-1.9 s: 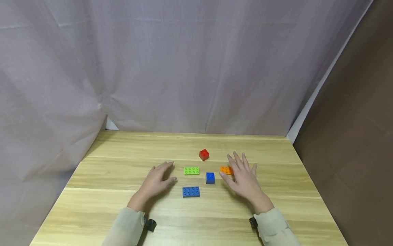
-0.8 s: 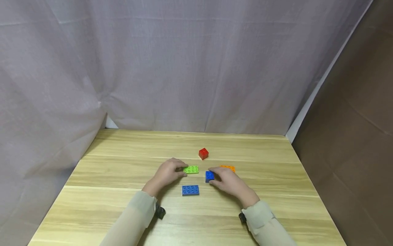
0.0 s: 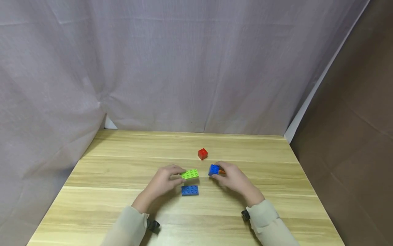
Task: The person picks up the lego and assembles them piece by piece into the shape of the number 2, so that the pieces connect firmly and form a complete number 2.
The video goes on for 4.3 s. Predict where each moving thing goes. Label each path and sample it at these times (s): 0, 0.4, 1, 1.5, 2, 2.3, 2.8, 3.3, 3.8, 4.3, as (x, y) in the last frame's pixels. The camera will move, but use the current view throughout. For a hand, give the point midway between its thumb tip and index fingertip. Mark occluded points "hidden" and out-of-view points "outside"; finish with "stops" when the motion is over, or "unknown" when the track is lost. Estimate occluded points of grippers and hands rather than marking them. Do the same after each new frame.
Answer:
lime green flat lego plate: (190, 174) (197, 202) (197, 195) (197, 198) (196, 199) (196, 200) (195, 202) (193, 201) (199, 201) (203, 199)
small blue square lego brick: (214, 170) (215, 169) (210, 178) (201, 188) (199, 190) (199, 191) (199, 194) (199, 197) stops
long blue rectangular lego brick: (190, 191) (190, 191) (192, 183) stops
left hand: (193, 175) (200, 201) (200, 195) (202, 196) stops
right hand: (219, 170) (220, 170) (215, 179) (207, 189) (204, 190) (204, 191) (204, 195) (204, 198) stops

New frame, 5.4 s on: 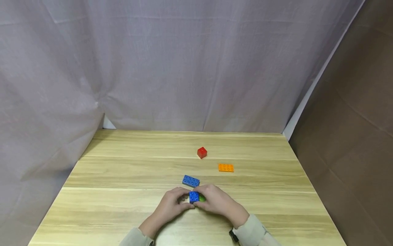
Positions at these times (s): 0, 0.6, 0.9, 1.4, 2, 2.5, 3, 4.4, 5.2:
right hand: (199, 197) (199, 194) (199, 194) (199, 194) (198, 194) (198, 194) (199, 194) (197, 174) (195, 179)

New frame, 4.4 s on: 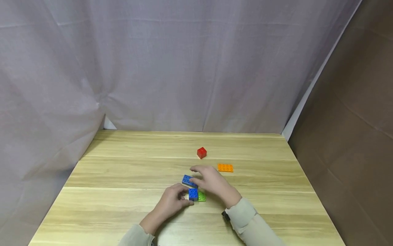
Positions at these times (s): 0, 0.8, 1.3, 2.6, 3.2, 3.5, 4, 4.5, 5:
long blue rectangular lego brick: (190, 181) (189, 179) (191, 178) (195, 176) (197, 174) (199, 176) (200, 177) (200, 179) (201, 182)
right hand: (196, 174) (195, 179) (196, 179) (199, 176) (200, 176) (202, 176) (203, 177) (204, 180) (204, 184)

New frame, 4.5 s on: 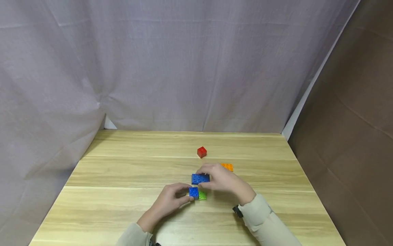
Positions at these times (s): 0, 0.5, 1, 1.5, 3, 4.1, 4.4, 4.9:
long blue rectangular lego brick: (200, 178) (201, 181) (201, 185) (199, 190) stops
right hand: (204, 179) (204, 184) (204, 187) (203, 192) stops

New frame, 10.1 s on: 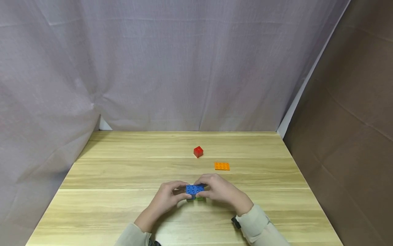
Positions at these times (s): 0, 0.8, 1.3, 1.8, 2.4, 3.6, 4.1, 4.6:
right hand: (201, 191) (201, 190) (201, 190) (201, 189) (201, 181) (208, 151) stops

